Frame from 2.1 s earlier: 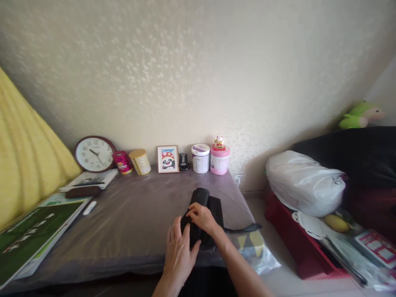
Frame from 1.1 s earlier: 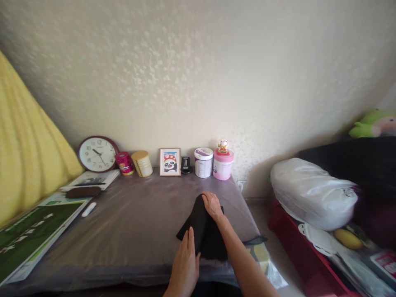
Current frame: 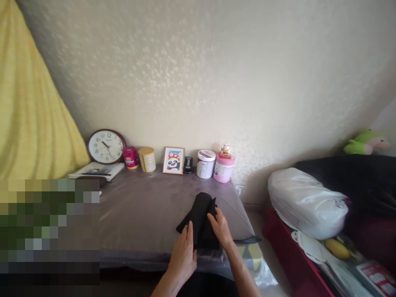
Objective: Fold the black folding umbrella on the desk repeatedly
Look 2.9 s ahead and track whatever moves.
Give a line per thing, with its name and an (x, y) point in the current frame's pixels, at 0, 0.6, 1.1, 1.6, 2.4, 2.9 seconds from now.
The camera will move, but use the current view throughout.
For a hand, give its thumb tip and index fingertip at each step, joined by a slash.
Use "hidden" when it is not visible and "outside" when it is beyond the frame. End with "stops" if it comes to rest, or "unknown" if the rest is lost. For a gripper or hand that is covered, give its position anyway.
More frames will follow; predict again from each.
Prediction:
right hand: (210, 214)/(212, 208) (196, 212)/(197, 205) (192, 214)/(189, 216) (196, 216)/(191, 215) (219, 199)/(216, 197) (211, 209)/(211, 207)

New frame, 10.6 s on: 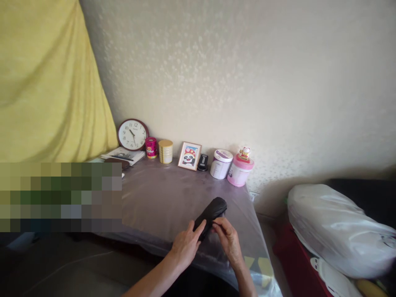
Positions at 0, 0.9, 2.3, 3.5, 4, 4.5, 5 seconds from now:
black folding umbrella: (209, 218) (205, 222) (201, 217) (220, 220) (222, 217) (212, 216) (223, 229)
left hand: (195, 241)/(205, 221) (191, 249)/(197, 221) (179, 232)/(181, 214) (192, 237)/(195, 221) (204, 248)/(193, 244) (201, 240)/(199, 234) (195, 245)/(200, 218)
right hand: (214, 224)/(211, 224) (209, 207)/(208, 205) (238, 227)/(236, 225) (243, 234)/(238, 226) unknown

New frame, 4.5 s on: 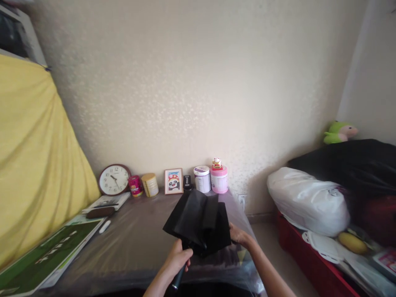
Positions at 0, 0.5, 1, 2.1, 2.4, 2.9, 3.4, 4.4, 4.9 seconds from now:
black folding umbrella: (198, 224) (211, 233) (208, 233) (205, 234) (206, 235) (207, 237) (208, 235) (204, 233) (204, 232)
left hand: (192, 250)/(190, 246) (190, 259)/(190, 232) (190, 261)/(193, 236) (192, 264)/(195, 240) (188, 275)/(197, 237) (189, 273)/(196, 237) (188, 270)/(195, 234) (191, 271)/(195, 234) (189, 266)/(187, 232)

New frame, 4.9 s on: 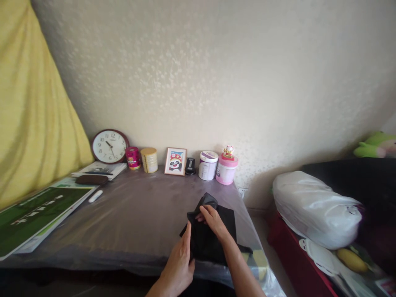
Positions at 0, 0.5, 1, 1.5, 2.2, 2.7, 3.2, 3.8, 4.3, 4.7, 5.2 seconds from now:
left hand: (188, 260)/(190, 224) (193, 255)/(203, 229) (189, 257)/(198, 228) (187, 258)/(194, 229) (189, 254)/(194, 228) (190, 255)/(194, 227) (190, 255)/(194, 230) (191, 250)/(192, 233) (190, 257)/(198, 227) stops
right hand: (201, 206)/(199, 209) (197, 216)/(191, 216) (196, 212)/(191, 211) (200, 201)/(197, 201) (233, 222)/(233, 221) (224, 222)/(222, 222) (200, 205)/(200, 206) (193, 209)/(190, 208) (192, 216)/(187, 217) (201, 199)/(197, 199) (198, 205)/(193, 206)

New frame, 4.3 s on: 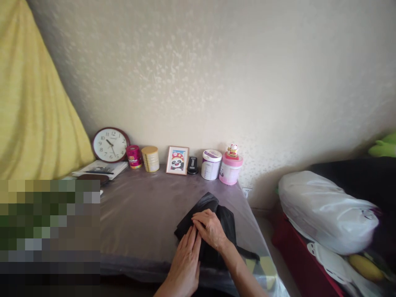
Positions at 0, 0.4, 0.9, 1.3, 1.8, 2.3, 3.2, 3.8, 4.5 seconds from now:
left hand: (193, 264)/(202, 232) (191, 262)/(199, 228) (191, 264)/(199, 230) (191, 261)/(198, 229) (189, 263)/(197, 229) (190, 265)/(196, 230) (200, 254)/(204, 233) (192, 256)/(200, 231) (192, 256)/(194, 228)
right hand: (195, 219)/(189, 220) (204, 201)/(199, 200) (201, 207)/(196, 208) (238, 211)/(235, 210) (230, 221)/(229, 225) (208, 202)/(208, 202) (197, 210)/(192, 208) (195, 217)/(190, 218) (228, 203)/(225, 202)

